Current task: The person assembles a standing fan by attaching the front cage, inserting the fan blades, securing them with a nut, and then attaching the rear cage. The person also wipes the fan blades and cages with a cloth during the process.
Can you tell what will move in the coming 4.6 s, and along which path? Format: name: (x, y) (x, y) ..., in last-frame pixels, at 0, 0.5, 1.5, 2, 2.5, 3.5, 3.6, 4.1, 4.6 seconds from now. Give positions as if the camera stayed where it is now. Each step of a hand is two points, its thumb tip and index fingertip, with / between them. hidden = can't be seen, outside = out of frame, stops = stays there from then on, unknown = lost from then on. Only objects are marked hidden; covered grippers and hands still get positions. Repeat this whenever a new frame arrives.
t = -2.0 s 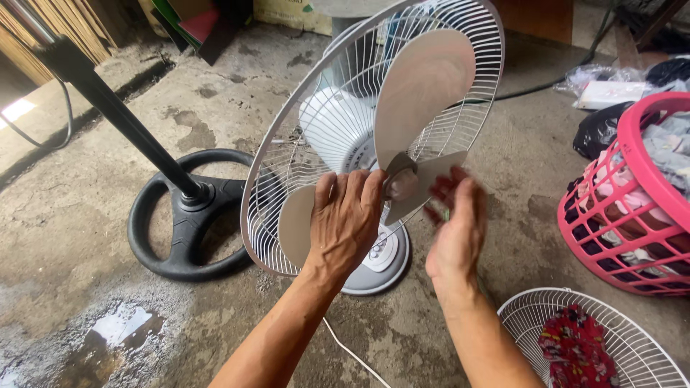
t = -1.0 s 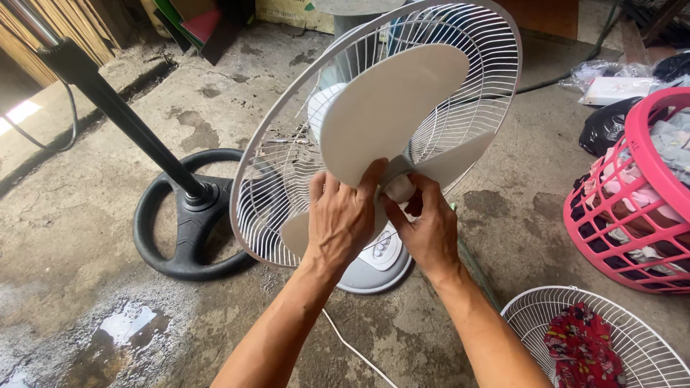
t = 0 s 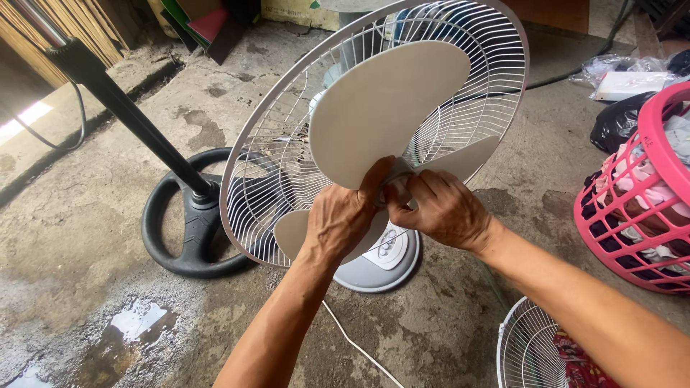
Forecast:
white electric fan with beige blades: (379, 145) (384, 149) (381, 147) (380, 148) (381, 148) (379, 156) (383, 154) (350, 160) (377, 163)
round plastic blade nut: (397, 191) (403, 194) (404, 191) (400, 192) (401, 194) (401, 197) (401, 195) (376, 192) (392, 203)
left hand: (383, 190)/(384, 158) (374, 188)/(384, 160) (380, 184)/(391, 158) (379, 188)/(392, 159) (380, 193)/(399, 161) (368, 195)/(407, 160) (368, 202)/(407, 161) (378, 245)/(376, 220) (365, 215)/(395, 170)
right hand: (398, 198)/(392, 193) (387, 212)/(412, 178) (390, 206)/(413, 178) (385, 211)/(406, 175) (390, 213)/(406, 186) (397, 225)/(410, 184) (398, 222)/(410, 185) (409, 225)/(419, 210) (374, 218)/(402, 188)

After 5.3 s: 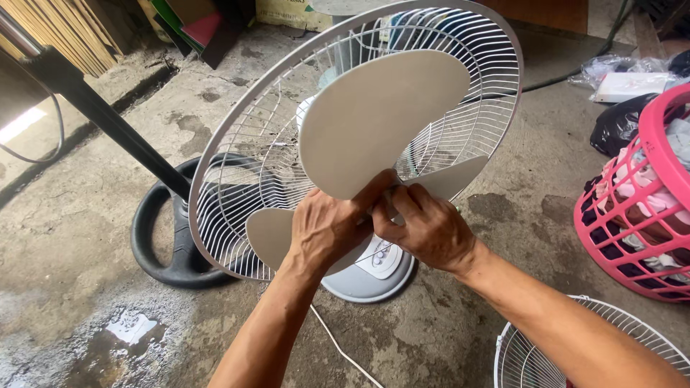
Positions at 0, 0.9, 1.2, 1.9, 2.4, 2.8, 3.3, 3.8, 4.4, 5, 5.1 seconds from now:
white electric fan with beige blades: (367, 156) (375, 156) (376, 160) (375, 162) (348, 167) (327, 172) (321, 181) stops
round plastic blade nut: (390, 203) (401, 204) (397, 207) (396, 206) (379, 230) stops
white wire front fan cage: (588, 356) (588, 356) (588, 356) (588, 356) (588, 356) (588, 356) (588, 356) outside outside outside outside
red patterned cloth: (612, 363) (612, 363) (612, 363) (612, 363) (612, 363) (612, 363) (610, 369) (643, 314) outside outside outside
left hand: (376, 197)/(385, 172) (382, 201)/(395, 171) (379, 202)/(396, 171) (385, 205)/(399, 175) (369, 238)/(370, 178) (346, 290)/(330, 234) (496, 347)/(475, 300) (568, 323)/(555, 316) (553, 277)/(575, 246) (561, 278)/(596, 230) (574, 268)/(603, 222)
right hand: (378, 213)/(380, 201) (389, 202)/(410, 193) (377, 217)/(409, 194) (379, 222)/(406, 198) (418, 215)/(453, 186) (472, 240)/(482, 232) (559, 363)/(586, 342) (583, 313)/(611, 293) outside outside (630, 233)/(677, 195)

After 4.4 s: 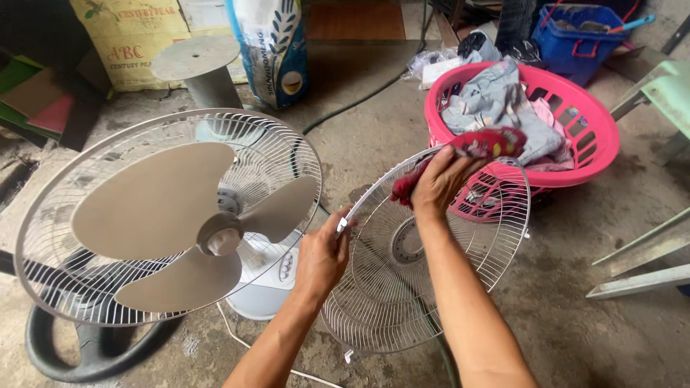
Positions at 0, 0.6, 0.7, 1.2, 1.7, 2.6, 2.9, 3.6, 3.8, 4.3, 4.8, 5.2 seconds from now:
white wire front fan cage: (420, 246) (385, 249) (402, 241) (413, 171) (454, 140) (454, 150) (451, 147) (457, 191) (432, 205) (440, 217) (424, 127) (492, 91)
red patterned cloth: (466, 153) (447, 143) (374, 164) (423, 174) (446, 165) (426, 199) (394, 241) (510, 86) (520, 110) (457, 140) (400, 250) (520, 243)
left hand: (346, 231)/(349, 207) (322, 229)/(320, 194) (325, 220)/(322, 188) (301, 197)/(292, 167) (310, 189)/(304, 161) (325, 200)/(319, 167) (321, 203)/(311, 172) (332, 229)/(329, 191) (334, 232)/(336, 192) (338, 239)/(340, 198) (328, 165)/(307, 129) (355, 147)/(326, 111)
right hand: (447, 144)/(470, 139) (443, 138)/(462, 125) (365, 187)/(382, 157) (418, 196)/(418, 177) (423, 181)/(442, 149) (436, 184)/(438, 173) (356, 247)/(358, 231) (438, 113)/(481, 62) (462, 132)/(492, 88) (422, 163)/(451, 149) (375, 283)/(379, 254) (473, 237)/(500, 231)

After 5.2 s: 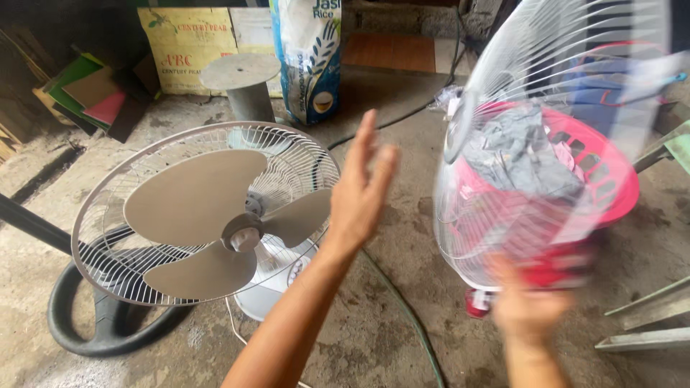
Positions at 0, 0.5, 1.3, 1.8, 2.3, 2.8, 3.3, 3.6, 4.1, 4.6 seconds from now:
white wire front fan cage: (528, 135) (462, 164) (456, 172) (458, 208) (466, 198) (453, 163) (449, 142) (471, 160) (483, 216) (490, 190)
red patterned cloth: (534, 272) (619, 225) (477, 210) (510, 147) (428, 186) (459, 165) (487, 252) (604, 206) (644, 180) (420, 210)
left hand: (386, 161)/(362, 125) (313, 183)/(335, 186) (341, 195)/(361, 207) (354, 204)/(362, 225) (359, 201)/(369, 223) (341, 190)/(355, 211) (301, 179)/(320, 197) (303, 188)/(329, 194) (369, 163)/(368, 190) (371, 184)/(386, 200)
right hand: (487, 260)/(514, 258) (623, 200)/(618, 205) (448, 203)/(465, 162) (529, 99)/(548, 67) (394, 213)/(399, 176) (431, 187)/(453, 144) (445, 244)/(472, 214) (609, 152)/(624, 145) (653, 129)/(640, 132) (409, 172)/(415, 145)

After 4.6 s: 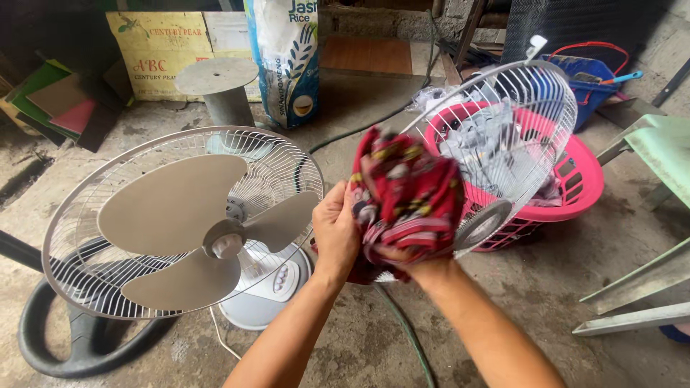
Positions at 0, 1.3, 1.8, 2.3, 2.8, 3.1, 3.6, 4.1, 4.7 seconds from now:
white wire front fan cage: (469, 183) (434, 180) (397, 175) (371, 166) (239, 236) (222, 238) (233, 228) (232, 215) (230, 214)
red patterned cloth: (401, 203) hidden (492, 212) stops
left hand: (355, 179)/(369, 195) (274, 184)/(291, 210) (220, 180)/(244, 199) (146, 198)/(169, 176) (26, 225)/(57, 232) (15, 258)/(44, 261) (30, 267)/(50, 265) (49, 259)/(59, 254) (63, 258)/(69, 257)
right hand: (393, 168)/(398, 141) (552, 165)/(546, 173) (555, 134)/(515, 149) (516, 61)/(505, 97) (254, 87)/(279, 97) (376, 116)/(368, 125) (355, 150)/(354, 158) (344, 139)/(345, 148) (333, 140)/(336, 151)

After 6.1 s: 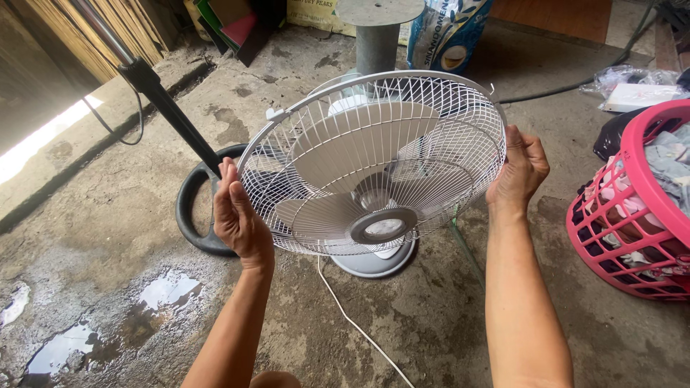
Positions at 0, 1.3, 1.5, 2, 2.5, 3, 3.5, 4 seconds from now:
white wire front fan cage: (375, 178) (389, 209) (393, 219) (376, 207) (378, 184) (365, 166) (368, 160) (371, 158)
left hand: (235, 190)/(238, 174) (194, 169)/(218, 179) (204, 168)/(226, 178) (190, 169)/(215, 182) (203, 155)/(223, 175) (198, 147)/(215, 165) (214, 134)/(224, 149) (219, 136)/(228, 158)
right hand: (515, 130)/(511, 140) (523, 188)/(475, 160) (513, 194)/(471, 181) (605, 189)/(611, 177) (560, 128)/(558, 121) (502, 81)/(503, 78) stops

